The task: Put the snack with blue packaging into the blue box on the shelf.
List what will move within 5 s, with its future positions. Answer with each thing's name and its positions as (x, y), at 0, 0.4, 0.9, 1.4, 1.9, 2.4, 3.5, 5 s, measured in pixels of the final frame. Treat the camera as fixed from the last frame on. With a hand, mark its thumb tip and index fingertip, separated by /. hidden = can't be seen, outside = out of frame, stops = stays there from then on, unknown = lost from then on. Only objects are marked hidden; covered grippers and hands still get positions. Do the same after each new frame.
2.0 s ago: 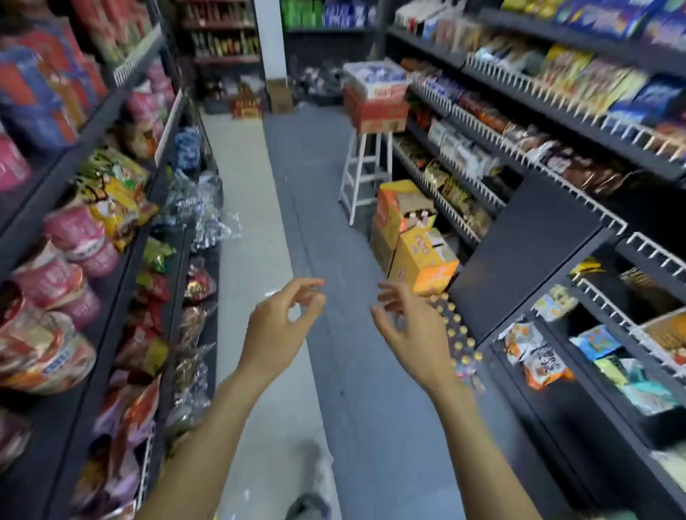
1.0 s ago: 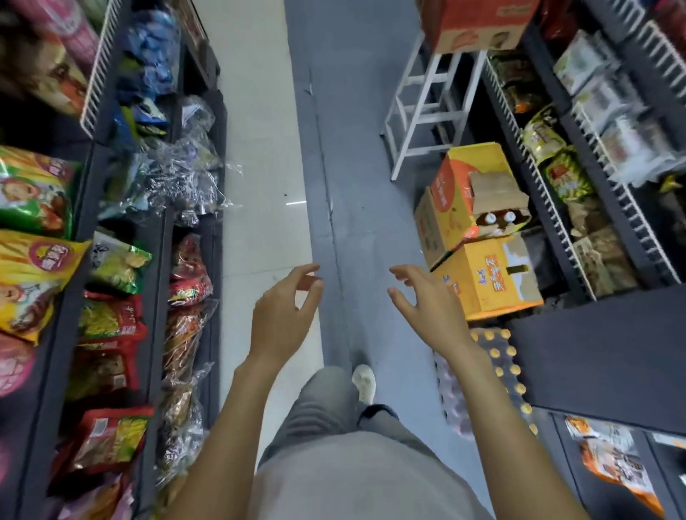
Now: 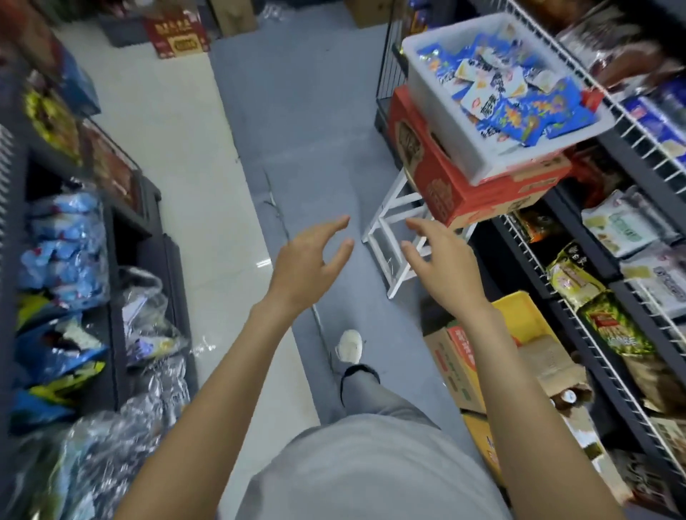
blue snack packet: hidden hidden hidden (474, 85) (475, 78) (500, 18) outside hidden
blue snack packet: hidden hidden (512, 60) (512, 60) (514, 73) (553, 36) outside outside
left hand: (348, 240)/(345, 217) (384, 110)/(385, 103) (477, 16)/(487, 18) (491, 64)/(517, 54) (476, 68)/(507, 56) (496, 13)/(503, 3) outside outside
right hand: (405, 241)/(408, 222) (436, 124)/(442, 112) (494, 67)/(512, 60) (498, 56)/(534, 63) (504, 71)/(554, 73) (546, 35)/(576, 33) outside outside

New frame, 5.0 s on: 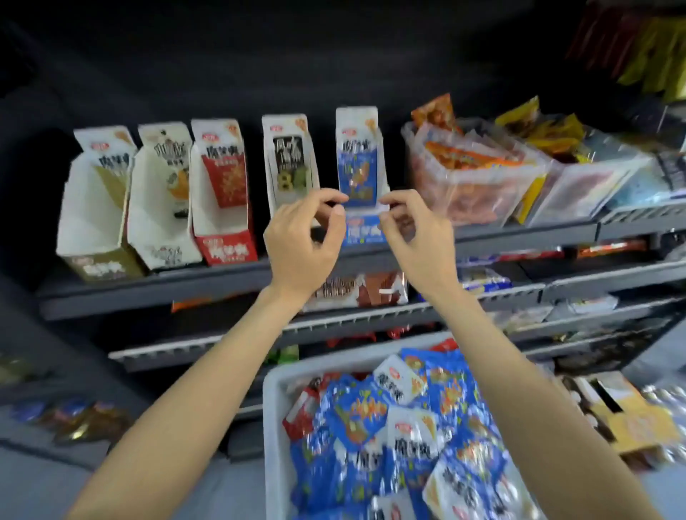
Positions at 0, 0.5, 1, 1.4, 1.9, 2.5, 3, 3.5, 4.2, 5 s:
blue snack packet: (381, 395) (381, 395) (367, 385) (351, 382) (356, 201) (346, 110) hidden hidden hidden hidden
blue snack packet: (412, 450) (412, 450) (416, 437) (416, 418) (463, 210) (382, 123) (366, 155) (385, 172) stops
blue snack packet: outside outside outside outside outside outside outside outside outside (338, 444)
blue snack packet: (465, 480) (465, 480) (465, 480) (465, 480) (465, 480) (465, 480) (465, 480) (465, 480) (465, 480) (437, 378)
left hand: (336, 198)/(342, 194) (381, 409)/(362, 372) (370, 401)/(356, 366) (353, 381)/(343, 364) (349, 200)/(331, 173) (338, 127)/(331, 121) (350, 154)/(336, 124) (362, 198)/(365, 191) outside/(394, 457) (340, 447)/(326, 400)
right hand: (384, 213)/(382, 202) (409, 444)/(410, 388) (424, 404)/(431, 391) (420, 396)/(426, 379) (478, 190)/(484, 189) (394, 113)/(396, 111) (381, 139)/(388, 119) (414, 223)/(405, 206) (468, 475)/(435, 434) (447, 377)/(445, 354)

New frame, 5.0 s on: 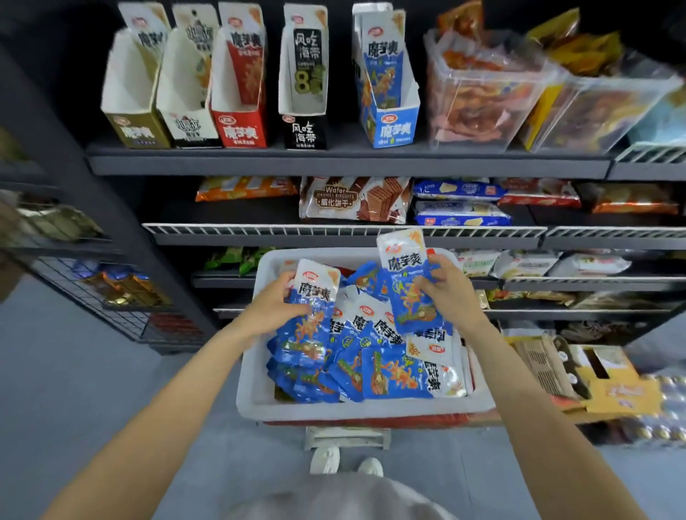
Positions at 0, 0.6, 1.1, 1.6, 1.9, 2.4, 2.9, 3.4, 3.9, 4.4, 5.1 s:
blue snack packet: (311, 311) (375, 30) (370, 7) hidden hidden hidden hidden hidden hidden hidden hidden
blue snack packet: (408, 279) (475, 45) (418, 1) (384, 40) (379, 76) stops
blue snack packet: hidden hidden hidden hidden hidden hidden (412, 376) (412, 376) (387, 350) (342, 190) (379, 5)
blue snack packet: hidden (424, 330) (424, 330) (424, 330) (424, 330) (424, 330) (424, 330) (424, 330) (408, 283) (436, 195) (432, 13)
left hand: (311, 311)/(307, 277) (358, 49)/(354, 26) (363, 36)/(356, 25) (358, 61)/(354, 46) (357, 81)/(348, 34) (365, 73)/(362, 56) (367, 319)/(357, 287) (415, 368)/(398, 322) (379, 358)/(378, 338) (336, 196)/(328, 178) (362, 19)/(363, 10)
right hand: (415, 276)/(420, 259) (489, 50)/(490, 50) outside (409, 34)/(412, 20) (394, 59)/(406, 33) (403, 94)/(404, 68) (395, 328)/(397, 289) (440, 314)/(401, 296) (435, 286)/(435, 275) (452, 188)/(460, 178) (451, 6)/outside

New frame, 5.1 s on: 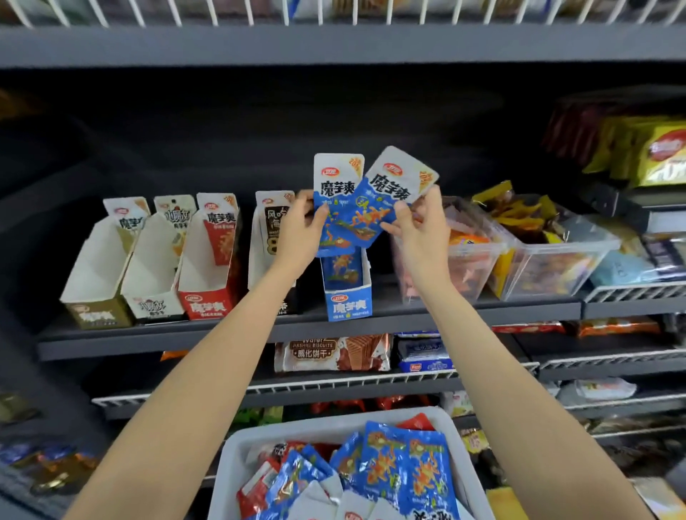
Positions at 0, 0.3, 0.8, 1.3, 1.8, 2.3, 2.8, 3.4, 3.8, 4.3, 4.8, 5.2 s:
blue snack packet: (386, 195) (370, 202) (346, 237) (344, 251) (344, 251) (344, 251) (344, 251) (344, 251) hidden hidden hidden hidden
blue snack packet: hidden hidden hidden outside outside outside outside (320, 347) (333, 224) (335, 250) hidden hidden
blue snack packet: (384, 463) (384, 463) (384, 463) (384, 463) (384, 463) (384, 463) (407, 471) (406, 330) (410, 241) (379, 206) (344, 248) (347, 263)
left hand: (323, 207)/(324, 200) (331, 215)/(328, 214) (319, 236)/(318, 218) (322, 277)/(327, 275) outside/(365, 483) outside/(357, 495) (372, 511)/(360, 502) (300, 322)/(292, 316) (315, 214)/(305, 213) (321, 230)/(321, 229) (322, 248)/(320, 225) (314, 315)/(321, 317)
right hand: (400, 203)/(404, 191) (389, 204)/(394, 202) (365, 227)/(372, 218) (371, 297)/(366, 280) (400, 516)/(388, 461) (402, 494)/(388, 449) (400, 495)/(390, 440) (409, 320)/(422, 312) (421, 241)/(432, 240) (397, 210)/(403, 206) (366, 238)/(370, 211) (364, 325)/(358, 314)

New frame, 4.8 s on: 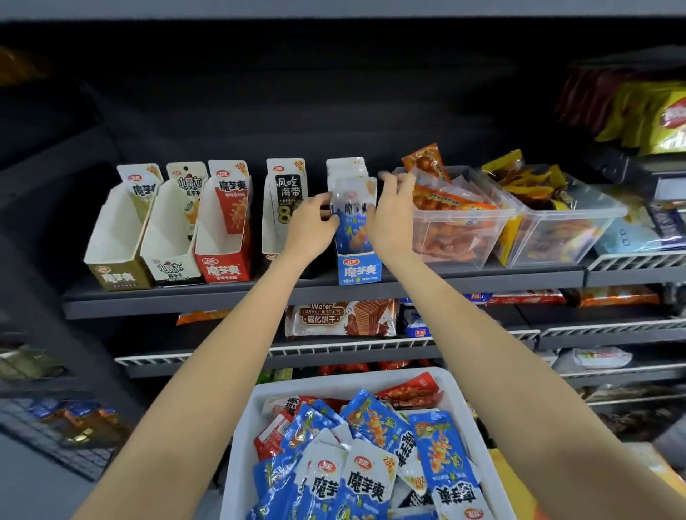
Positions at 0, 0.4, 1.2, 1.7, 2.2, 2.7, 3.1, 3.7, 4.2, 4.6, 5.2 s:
blue snack packet: (319, 485) (319, 485) (323, 476) (328, 453) (331, 241) (356, 225) hidden hidden hidden hidden hidden
blue snack packet: (366, 482) (366, 482) (362, 466) (383, 434) (414, 266) (405, 167) (359, 204) (353, 223) stops
blue snack packet: hidden hidden hidden hidden (310, 517) (310, 517) (310, 517) (310, 517) (310, 517) outside outside
blue snack packet: hidden hidden hidden hidden hidden hidden hidden (334, 481) (334, 481) (334, 481) (337, 455)
left hand: (334, 214)/(331, 192) (330, 270)/(335, 274) (331, 459)/(317, 430) (311, 434)/(306, 398) (312, 217)/(310, 235) (351, 205)/(346, 216) (332, 224)/(334, 197) (335, 286)/(339, 273) (324, 505)/(300, 429) (307, 497)/(275, 427) (304, 476)/(265, 419)
right hand: (377, 204)/(381, 178) (376, 283)/(370, 274) (371, 425)/(371, 401) (387, 400)/(385, 397) (427, 239)/(424, 230) (426, 152)/(424, 146) (369, 182)/(376, 181) (381, 294)/(375, 281) (353, 464)/(358, 424) (325, 489)/(339, 437) (348, 443)/(355, 437)

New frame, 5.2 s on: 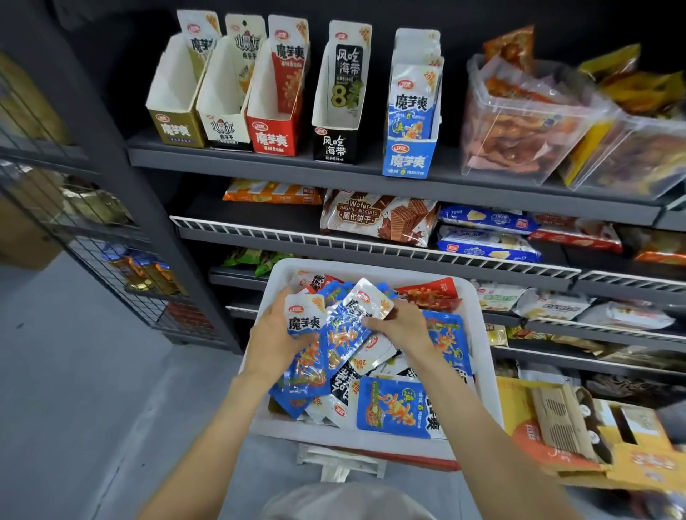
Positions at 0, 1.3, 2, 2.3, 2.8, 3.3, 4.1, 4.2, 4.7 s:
blue snack packet: (304, 343) (412, 76) hidden hidden hidden hidden hidden hidden hidden
blue snack packet: (352, 322) (471, 39) (416, 99) (416, 99) (416, 99) (416, 99) (416, 99) (416, 99) hidden
blue snack packet: hidden (330, 303) (330, 303) (330, 303) (313, 337) (330, 314) outside outside (425, 64)
blue snack packet: hidden hidden hidden hidden (354, 324) (359, 334) (527, 80) (533, 60) (471, 54)
left hand: (320, 333)/(293, 283) (390, 95)/(394, 61) (388, 121)/(392, 110) (349, 279)/(350, 264) (332, 339)/(319, 306) (343, 311)/(327, 284) (396, 32)/(400, 29) (410, 35)/(413, 33) (404, 106)/(397, 101)
right hand: (363, 318)/(369, 316) (498, 41)/(504, 33) (419, 142)/(422, 122) (379, 291)/(375, 287) (347, 321)/(356, 300) (368, 311)/(375, 302) (577, 68)/(577, 75) (582, 46)/(582, 54) (515, 24)/(514, 31)

